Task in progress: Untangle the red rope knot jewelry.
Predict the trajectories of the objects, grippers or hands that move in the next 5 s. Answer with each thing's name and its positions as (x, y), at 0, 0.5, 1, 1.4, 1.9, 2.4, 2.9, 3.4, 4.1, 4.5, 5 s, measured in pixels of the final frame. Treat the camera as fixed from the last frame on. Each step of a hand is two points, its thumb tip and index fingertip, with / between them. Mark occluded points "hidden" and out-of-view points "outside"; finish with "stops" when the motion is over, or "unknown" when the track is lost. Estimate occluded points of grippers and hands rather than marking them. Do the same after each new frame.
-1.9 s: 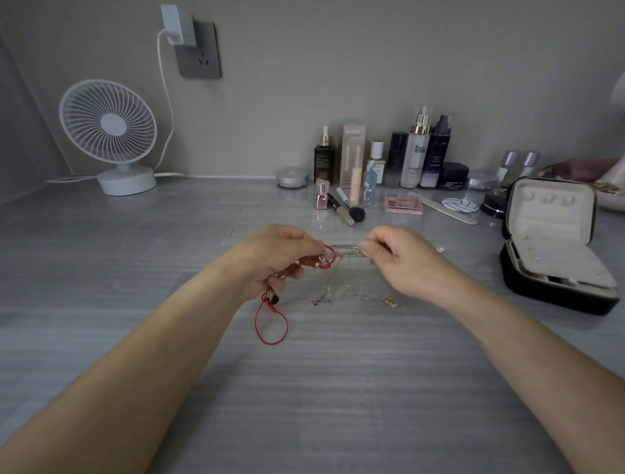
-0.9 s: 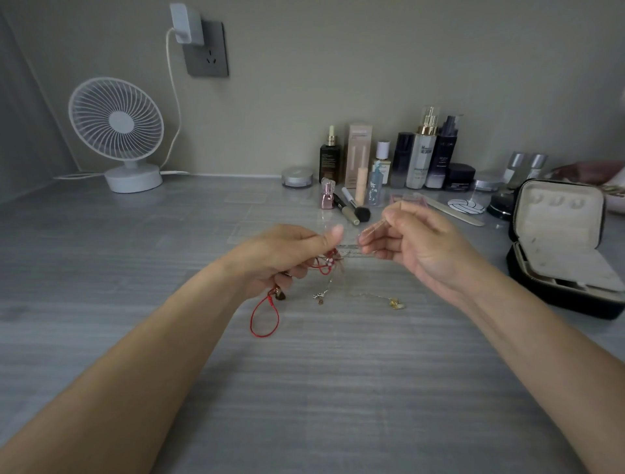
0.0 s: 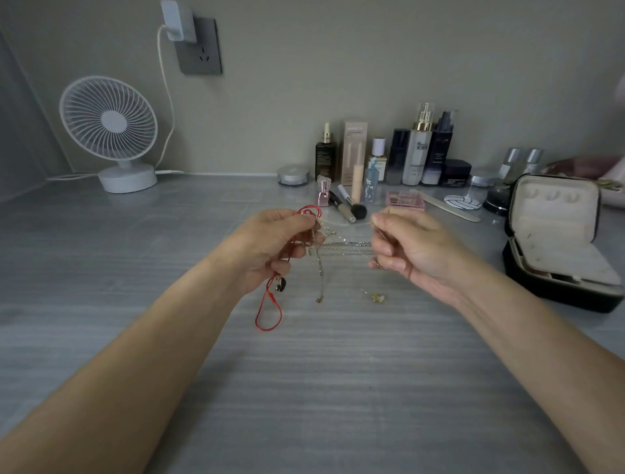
red cord jewelry tangle with charms: (280, 274) (287, 271) (285, 271) (278, 268) (279, 263) (280, 262) (283, 266) (281, 265) (288, 263) (296, 265) (299, 274)
thin gold pendant necklace: (366, 274) (362, 274) (361, 276) (355, 287) (379, 264) (382, 213) (381, 210) (376, 227) (369, 238) (372, 250) (388, 271)
left hand: (316, 222)/(320, 232) (320, 217)/(324, 229) (321, 219)/(321, 233) (311, 215)/(310, 228) (298, 211)/(304, 219) (301, 212)/(302, 223) (304, 216)/(307, 227) (294, 215)/(298, 222) (287, 204)/(290, 211) (305, 208)/(307, 214) (324, 220)/(330, 227)
right hand: (366, 219)/(370, 236) (365, 223)/(368, 239) (366, 224)/(362, 236) (348, 299)/(357, 288) (375, 265)/(377, 267) (395, 211)/(403, 209) (407, 200)/(423, 199) (405, 195)/(426, 203) (377, 222)/(391, 242) (379, 236)/(382, 247) (366, 245)/(362, 257)

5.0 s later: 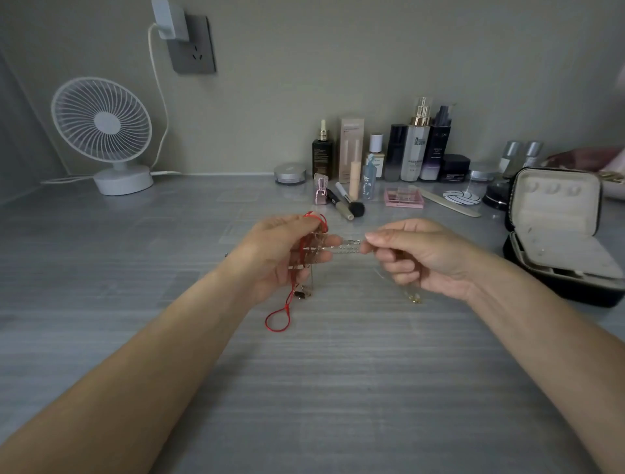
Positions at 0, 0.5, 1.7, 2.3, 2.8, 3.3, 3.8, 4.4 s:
red cord jewelry tangle with charms: (296, 274) (292, 281) (274, 280) (269, 282) (274, 285) (268, 286) (261, 271) (262, 256)
thin gold pendant necklace: (386, 269) (386, 247) (382, 246) (375, 271) (379, 255) (387, 280) (388, 289) (374, 297)
left hand: (320, 218)/(326, 226) (323, 236)/(321, 246) (304, 239)/(299, 251) (304, 246)/(301, 258) (309, 249)/(297, 264) (296, 257)/(294, 266) (294, 235)/(295, 246) (287, 212)/(290, 217)
right hand: (363, 243)/(359, 256) (379, 225)/(382, 231) (409, 196)/(424, 198) (374, 247)/(376, 257) (397, 209)/(401, 218) (431, 188)/(441, 195) (377, 274)/(384, 286) (328, 253)/(326, 258)

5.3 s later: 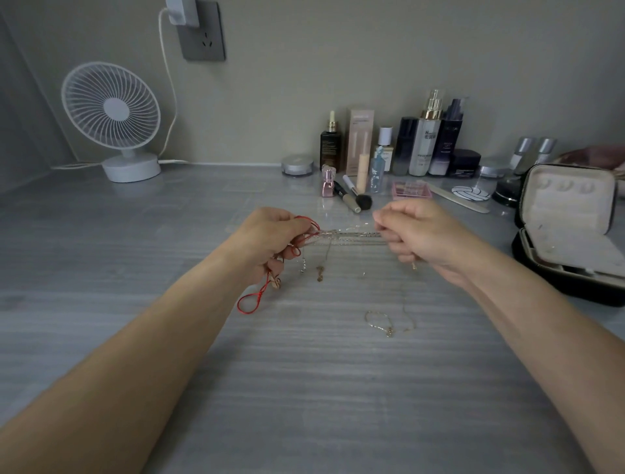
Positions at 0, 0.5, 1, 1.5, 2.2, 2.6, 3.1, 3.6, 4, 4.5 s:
red cord jewelry tangle with charms: (276, 262) (276, 265) (279, 260) (280, 255) (284, 256) (325, 279) (325, 280) (329, 272) (321, 275) (321, 279)
thin gold pendant necklace: (403, 288) (426, 285) (419, 290) (405, 318) (415, 309) (418, 295) (419, 293) (418, 304) stops
left hand: (311, 225)/(312, 232) (307, 226)/(305, 238) (309, 220)/(311, 228) (310, 211)/(312, 220) (311, 217)/(316, 223) (334, 257)/(351, 242) (353, 262)/(349, 263) (342, 247)/(343, 230) (333, 249)/(340, 231) (339, 254)/(345, 258)
right hand: (372, 215)/(377, 233) (412, 182)/(423, 198) (372, 261)/(389, 271) (339, 248)/(336, 251) (334, 239)/(337, 251) (352, 224)/(347, 231) (356, 219)/(354, 222) (337, 251)/(347, 254) (350, 250)/(355, 253) (348, 255)/(350, 261)

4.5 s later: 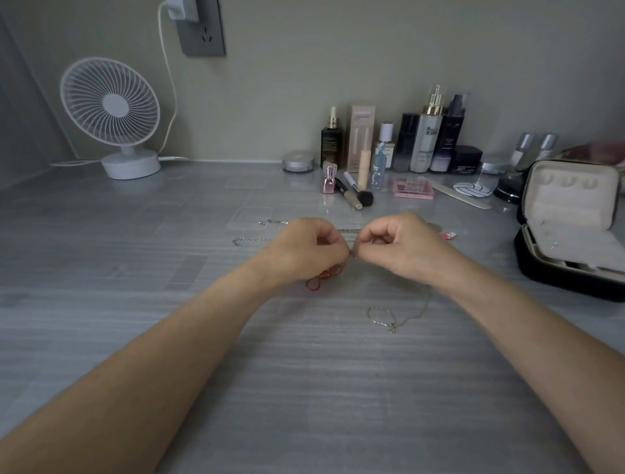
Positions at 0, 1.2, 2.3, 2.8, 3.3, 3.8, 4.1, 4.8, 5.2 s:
red cord jewelry tangle with charms: (323, 276) (314, 269) (315, 263) (317, 266) (333, 269) (331, 265) (316, 258) (328, 263) (323, 260)
left hand: (341, 251)/(347, 254) (328, 231)/(326, 238) (326, 217)/(333, 228) (343, 225)/(342, 232) (359, 250)/(355, 249) (338, 244)/(338, 242) (325, 218)/(329, 221) (334, 236)/(332, 247) (322, 236)/(318, 247)
right hand: (350, 251)/(352, 257) (356, 248)/(361, 250) (376, 224)/(372, 234) (336, 244)/(348, 247) (349, 232)/(351, 237) (360, 226)/(362, 235) (359, 233)/(359, 240) (374, 200)/(371, 206) (378, 201)/(377, 210)

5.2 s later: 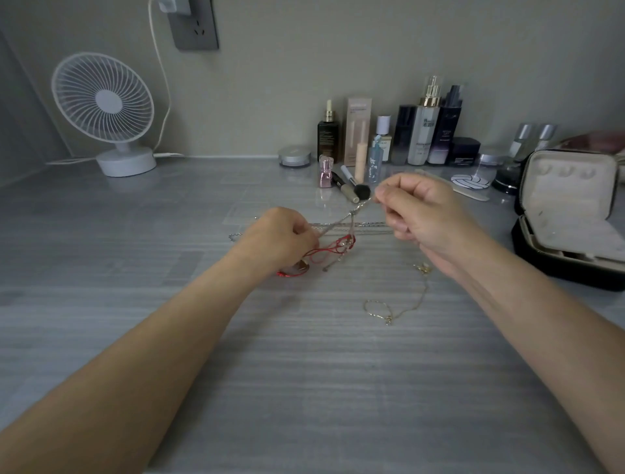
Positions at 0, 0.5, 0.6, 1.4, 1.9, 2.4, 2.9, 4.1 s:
red cord jewelry tangle with charms: (320, 254) (347, 264) (347, 264) (336, 264) (350, 264) (334, 266) stops
left hand: (318, 230)/(315, 241) (357, 232)/(359, 232) (353, 226)/(356, 230) (320, 198)/(329, 209) (350, 229)/(353, 235) (345, 219)/(347, 227) (329, 205)/(330, 217) (353, 225)/(352, 228)
right hand: (374, 193)/(373, 202) (360, 201)/(358, 211) (358, 203)/(356, 208) (354, 230)/(359, 236) (352, 227)/(356, 233) (361, 229)/(362, 230) (358, 237)/(363, 238) (345, 235)/(349, 235)

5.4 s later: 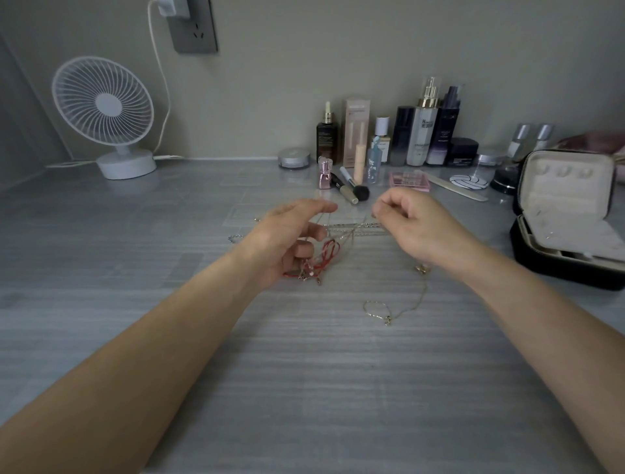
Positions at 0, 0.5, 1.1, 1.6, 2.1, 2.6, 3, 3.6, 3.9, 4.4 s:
red cord jewelry tangle with charms: (317, 260) (320, 253) (317, 256) (303, 254) (305, 261) (315, 272) (315, 272) (315, 272) (315, 272) hidden
thin gold pendant necklace: (421, 280) (421, 278) (421, 279) (421, 281) (415, 275) (417, 273) (380, 254) (373, 236) (372, 212) (380, 236)
left hand: (329, 201)/(340, 207) (321, 233)/(316, 237) (339, 214)/(338, 217) (294, 190)/(304, 201) (324, 213)/(323, 228) (336, 233)/(335, 234) (366, 211)/(394, 210) (368, 210)/(371, 221) (364, 214)/(360, 225) (374, 214)/(389, 206)
right hand: (371, 202)/(369, 216) (366, 199)/(365, 206) (356, 222)/(362, 227) (368, 234)/(370, 237) (358, 243)/(352, 242) (409, 271)/(416, 265) (374, 210)/(367, 204) (391, 191)/(389, 189) (404, 182)/(398, 177) (390, 188)/(377, 180)

